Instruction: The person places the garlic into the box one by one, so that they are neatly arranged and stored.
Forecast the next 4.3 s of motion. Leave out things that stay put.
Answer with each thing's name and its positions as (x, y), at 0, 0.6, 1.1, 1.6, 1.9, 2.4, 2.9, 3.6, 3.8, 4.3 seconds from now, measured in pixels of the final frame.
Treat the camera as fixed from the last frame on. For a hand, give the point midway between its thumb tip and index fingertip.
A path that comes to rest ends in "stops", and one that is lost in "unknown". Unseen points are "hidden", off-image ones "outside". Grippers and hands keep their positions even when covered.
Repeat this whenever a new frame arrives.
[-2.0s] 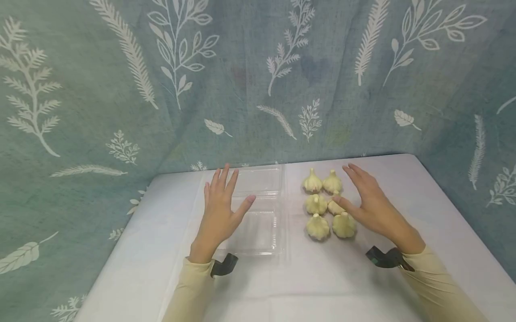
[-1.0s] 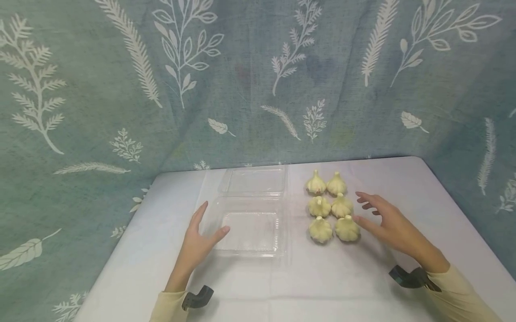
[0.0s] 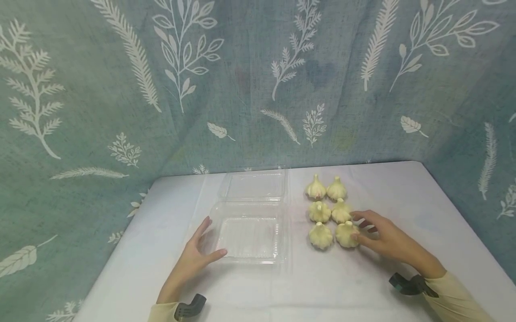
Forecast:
white garlic bulb: (347, 235) (347, 235) (348, 235) (347, 234) (346, 233) (342, 230) (333, 228) (311, 217) (304, 213) (286, 206)
right hand: (340, 225) (338, 231) (339, 232) (338, 231) (338, 230) (335, 226) (328, 222) (308, 210) (301, 208) (282, 201)

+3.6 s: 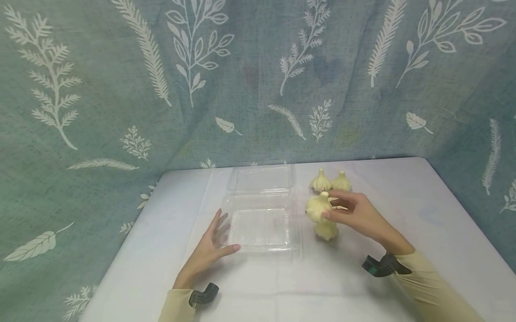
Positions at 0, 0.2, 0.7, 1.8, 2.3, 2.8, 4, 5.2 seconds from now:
white garlic bulb: (318, 208) (312, 205) (294, 198) (262, 191) (252, 195) (245, 203) (242, 214) (239, 214)
right hand: (315, 203) (308, 200) (290, 194) (254, 187) (243, 193) (236, 200) (234, 214) (231, 216)

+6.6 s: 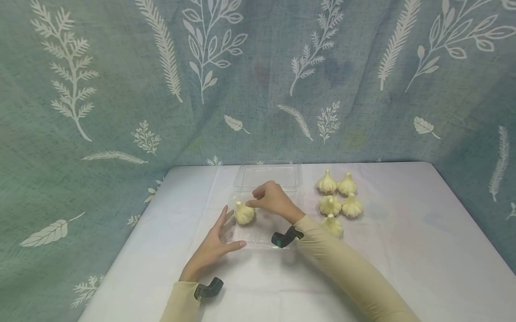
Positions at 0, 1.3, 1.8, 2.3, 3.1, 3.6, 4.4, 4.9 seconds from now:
right hand: (240, 202) (313, 178) (344, 175) (352, 175) (348, 186) (345, 195) (344, 204) (343, 204)

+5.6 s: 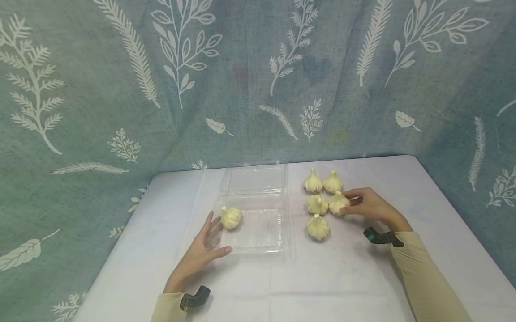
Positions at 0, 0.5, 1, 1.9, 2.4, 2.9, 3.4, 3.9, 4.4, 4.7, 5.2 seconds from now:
white garlic bulb: (339, 204) (339, 200) (335, 197) (323, 192) (304, 194) (282, 196) (263, 201) (248, 207) (241, 213) (239, 217) (236, 221)
right hand: (329, 202) (330, 199) (327, 195) (317, 190) (299, 192) (276, 195) (257, 199) (242, 206) (235, 212) (233, 216) (229, 221)

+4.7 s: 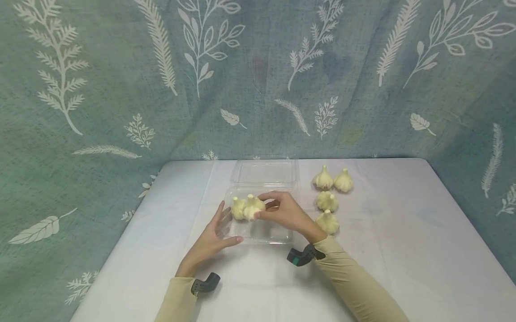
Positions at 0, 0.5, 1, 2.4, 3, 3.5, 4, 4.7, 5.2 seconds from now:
white garlic bulb: (253, 208) (249, 213) (248, 219) (243, 226) stops
right hand: (246, 207) (242, 213) (240, 218) (234, 227) (232, 228) (230, 229) (243, 212) (305, 169) (339, 154)

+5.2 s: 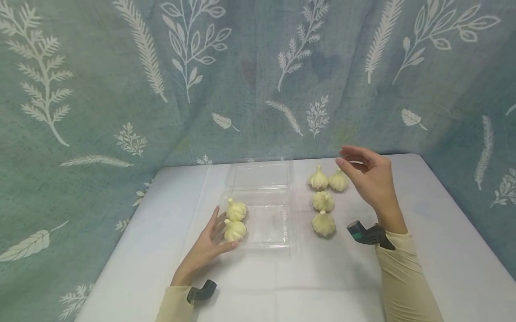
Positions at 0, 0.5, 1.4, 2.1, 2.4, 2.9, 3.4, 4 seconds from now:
right hand: (330, 154) (340, 151) (343, 162) (338, 175) (334, 180) (332, 182) stops

